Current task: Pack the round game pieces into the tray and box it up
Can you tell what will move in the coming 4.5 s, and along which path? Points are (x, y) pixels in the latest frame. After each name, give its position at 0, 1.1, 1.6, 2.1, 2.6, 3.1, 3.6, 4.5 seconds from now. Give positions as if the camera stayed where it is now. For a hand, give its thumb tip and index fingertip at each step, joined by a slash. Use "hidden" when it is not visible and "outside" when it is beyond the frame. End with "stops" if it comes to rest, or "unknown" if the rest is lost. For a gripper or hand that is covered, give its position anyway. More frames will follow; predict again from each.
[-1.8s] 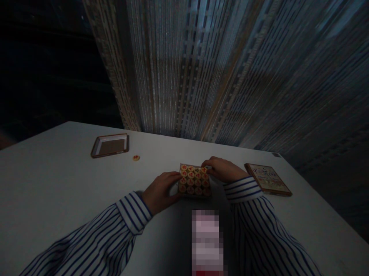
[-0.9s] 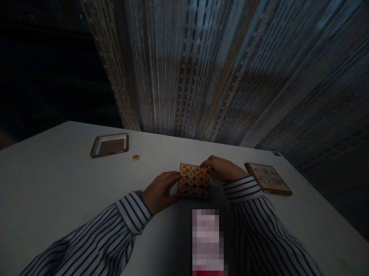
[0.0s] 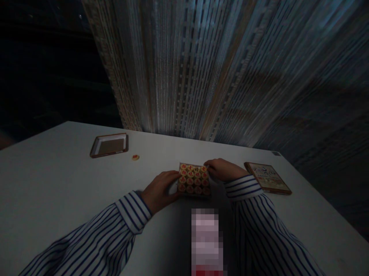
round wooden game piece with red character: (135, 157) (135, 157) (135, 157) (135, 157) (134, 157) (135, 157) (138, 155) (150, 157)
left hand: (179, 193)/(183, 175) (170, 175)/(172, 175) (163, 163)/(163, 165) (140, 148)/(141, 149) (134, 157)/(132, 152) (134, 158)/(134, 153) (137, 156)/(137, 150) (150, 160)/(148, 149)
right hand: (209, 169)/(204, 170) (206, 159)/(204, 161) (196, 155)/(191, 156) (178, 153)/(174, 151) (172, 161)/(169, 158) stops

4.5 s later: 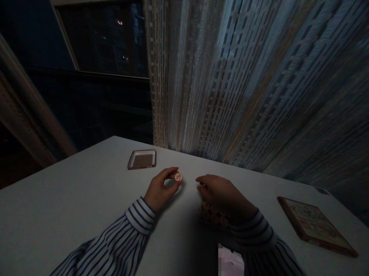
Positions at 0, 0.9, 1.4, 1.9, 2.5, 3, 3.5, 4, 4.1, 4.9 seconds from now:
round wooden game piece with red character: (178, 177) (191, 184) (194, 188) (200, 193) (205, 191) (213, 191) (217, 190) (218, 189) (219, 188) (221, 187)
left hand: (179, 181)/(178, 169) (191, 189)/(188, 180) (195, 195)/(193, 186) (200, 200)/(200, 190) (203, 192)/(204, 186) (210, 191)/(210, 185) (215, 189)/(214, 184) (206, 185)/(207, 185) (204, 185)/(203, 186) (203, 193)/(200, 195)
right hand: (200, 187)/(195, 181) (194, 186)/(189, 183) (197, 191)/(193, 187) (202, 197)/(198, 195) (210, 196)/(205, 190) (217, 199)/(212, 187) (221, 197)/(215, 187) (223, 196)/(217, 185) stops

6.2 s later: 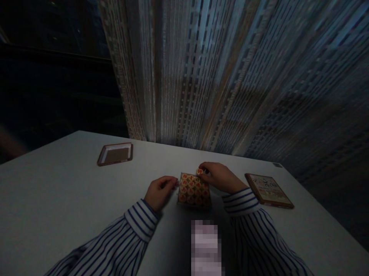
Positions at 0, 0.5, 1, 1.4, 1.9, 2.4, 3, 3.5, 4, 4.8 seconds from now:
left hand: (177, 180)/(178, 182) (177, 180)/(178, 183) (178, 180)/(178, 182) (177, 180)/(178, 182) (177, 180)/(178, 182) (178, 180)/(178, 182) (196, 233)/(194, 187) (193, 224)/(194, 188) (179, 190)/(175, 179) (180, 192)/(177, 181)
right hand: (200, 174)/(198, 171) (200, 177)/(198, 174) (199, 178)/(197, 175) (199, 178)/(197, 177) (200, 179)/(199, 180) (201, 179)/(198, 177) (200, 179)/(198, 177) (200, 179)/(198, 177) (201, 180)/(198, 178) (201, 179)/(195, 177)

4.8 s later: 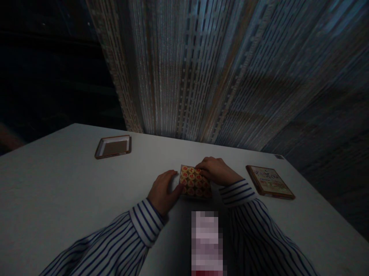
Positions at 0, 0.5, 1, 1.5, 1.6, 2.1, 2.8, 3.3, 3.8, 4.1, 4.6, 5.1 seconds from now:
left hand: (180, 184)/(177, 173) (180, 185)/(177, 173) (180, 184)/(177, 173) (181, 198)/(181, 174) (180, 197)/(181, 175) (180, 195)/(182, 175) (184, 193)/(185, 181) (186, 195)/(188, 187) (186, 195)/(189, 188) (187, 195)/(189, 189) (182, 194)/(183, 185) (182, 194)/(183, 185)
right hand: (201, 171)/(195, 169) (202, 171)/(194, 169) (204, 166)/(199, 162) (212, 192)/(209, 174) (210, 198)/(209, 176) (209, 201)/(206, 182) (210, 198)/(209, 184) (209, 196)/(208, 185) (209, 198)/(206, 186) (209, 198)/(207, 185) (209, 196)/(206, 190) (208, 196)/(206, 189)

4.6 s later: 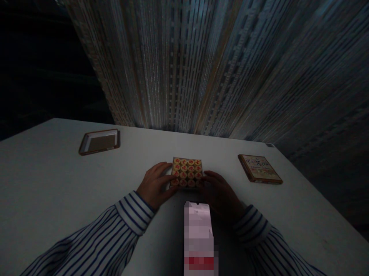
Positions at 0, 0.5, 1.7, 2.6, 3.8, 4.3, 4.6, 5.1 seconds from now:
left hand: (174, 186)/(176, 178) (174, 186)/(175, 178) (175, 185)/(176, 176) (175, 185)/(175, 173) (175, 185)/(175, 172) (174, 180)/(173, 169) (172, 172)/(173, 166) (173, 173)/(175, 167)
right hand: (201, 186)/(199, 180) (201, 186)/(199, 180) (194, 186)/(194, 179) (195, 185)/(195, 179) (202, 179)/(200, 173) (203, 179)/(201, 172) (198, 171)/(196, 166) (189, 169)/(187, 165)

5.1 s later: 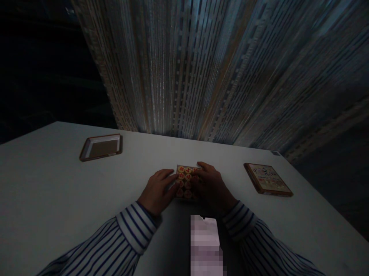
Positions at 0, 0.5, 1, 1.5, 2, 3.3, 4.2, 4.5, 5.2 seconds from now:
left hand: (178, 183)/(179, 176) (178, 183)/(179, 176) (178, 183)/(179, 176) (177, 187)/(179, 178) (175, 199)/(178, 176) (178, 191)/(177, 177) (179, 190)/(179, 178) (178, 188)/(179, 177) (177, 180)/(180, 174)
right hand: (193, 178)/(192, 174) (193, 178)/(191, 175) (194, 177)/(192, 172) (211, 191)/(209, 178) (207, 202)/(204, 183) (208, 180)/(204, 176) stops

